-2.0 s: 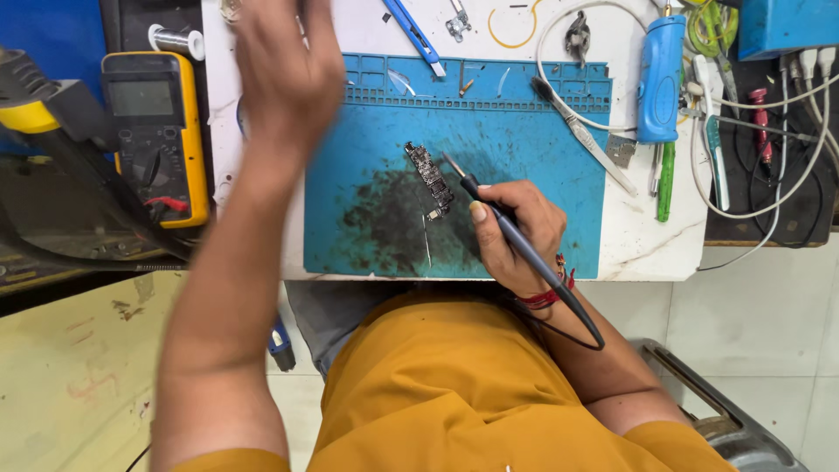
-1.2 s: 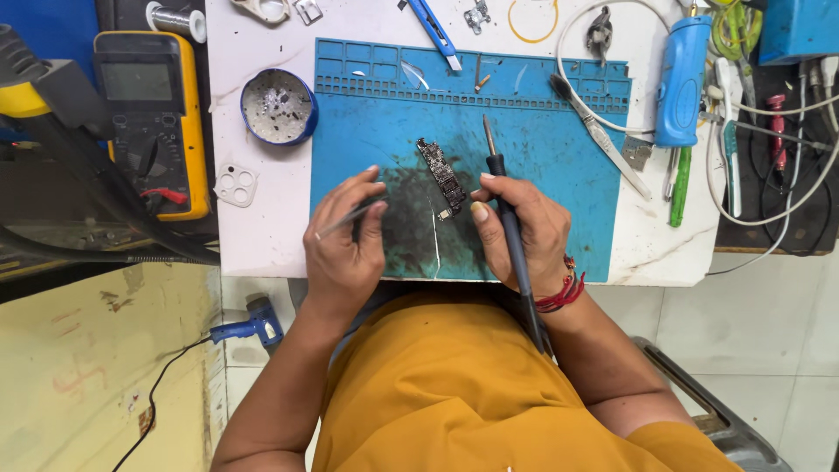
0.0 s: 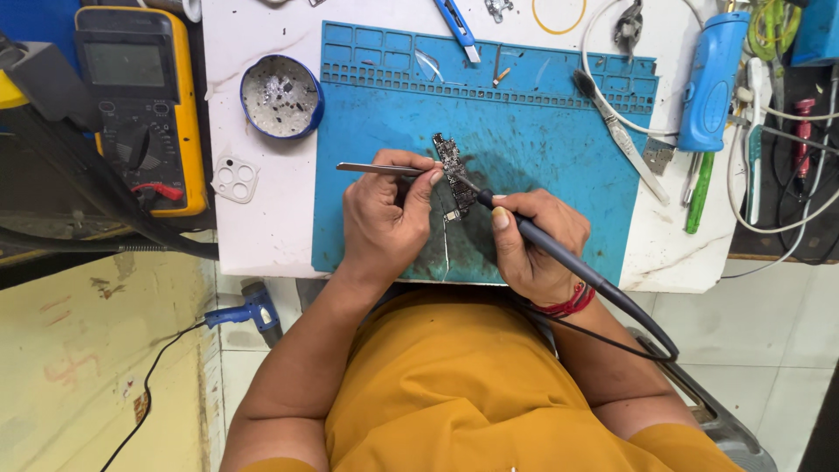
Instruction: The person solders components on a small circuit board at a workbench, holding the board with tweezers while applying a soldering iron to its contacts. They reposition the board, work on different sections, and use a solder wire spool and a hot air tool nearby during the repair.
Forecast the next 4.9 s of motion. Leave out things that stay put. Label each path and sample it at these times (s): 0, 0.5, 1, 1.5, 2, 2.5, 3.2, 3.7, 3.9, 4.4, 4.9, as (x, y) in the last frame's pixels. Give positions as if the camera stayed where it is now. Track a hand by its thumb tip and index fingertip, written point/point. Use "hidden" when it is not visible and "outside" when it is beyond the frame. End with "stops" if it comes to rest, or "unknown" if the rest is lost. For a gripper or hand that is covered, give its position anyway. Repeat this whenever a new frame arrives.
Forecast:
dark soldering iron: (535, 235) (534, 230) (530, 231) (530, 233) (526, 230) (518, 231) (511, 235) (515, 235) stops
small circuit board: (455, 173) (456, 166) (454, 167) (456, 166) (454, 166) (446, 168) stops
right hand: (497, 204)/(500, 202) (498, 199)/(504, 198) (495, 200)/(502, 200) (495, 200)/(500, 200) (489, 201)/(497, 199) (483, 198)/(491, 197) (478, 204)/(485, 202) (483, 201)/(490, 202) (483, 201)/(490, 201) (475, 212)/(494, 195) (468, 203)/(488, 196)

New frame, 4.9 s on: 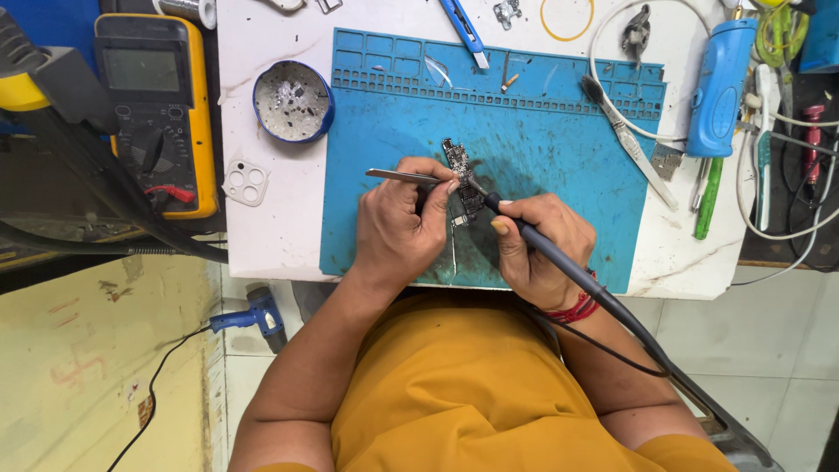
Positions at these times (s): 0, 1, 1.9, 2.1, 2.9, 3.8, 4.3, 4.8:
metal tweezers: (413, 178) (412, 174) (412, 171) (412, 170) (412, 167) (403, 167) stops
left hand: (451, 179)/(443, 175) (451, 177)/(443, 173) (447, 169)/(439, 165) (446, 169)/(438, 164) (445, 167)/(438, 163) (439, 168)/(432, 163) stops

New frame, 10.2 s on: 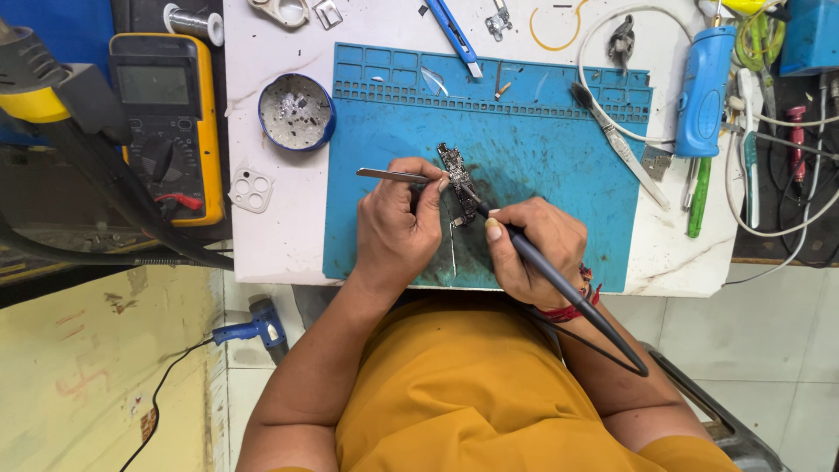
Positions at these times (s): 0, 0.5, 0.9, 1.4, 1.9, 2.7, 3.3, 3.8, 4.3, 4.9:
dark soldering iron: (527, 249) (527, 249) (523, 250) (523, 248) (526, 249) (526, 252) (514, 239) (497, 232) (504, 231) (533, 242)
right hand: (493, 217)/(499, 216) (492, 217)/(500, 218) (490, 218)/(498, 217) (491, 218)/(499, 216) (493, 217)/(501, 218) (492, 220)/(499, 218) (484, 202)/(486, 186) (463, 226)/(479, 186) (481, 208)/(486, 180) (495, 212)/(497, 206)

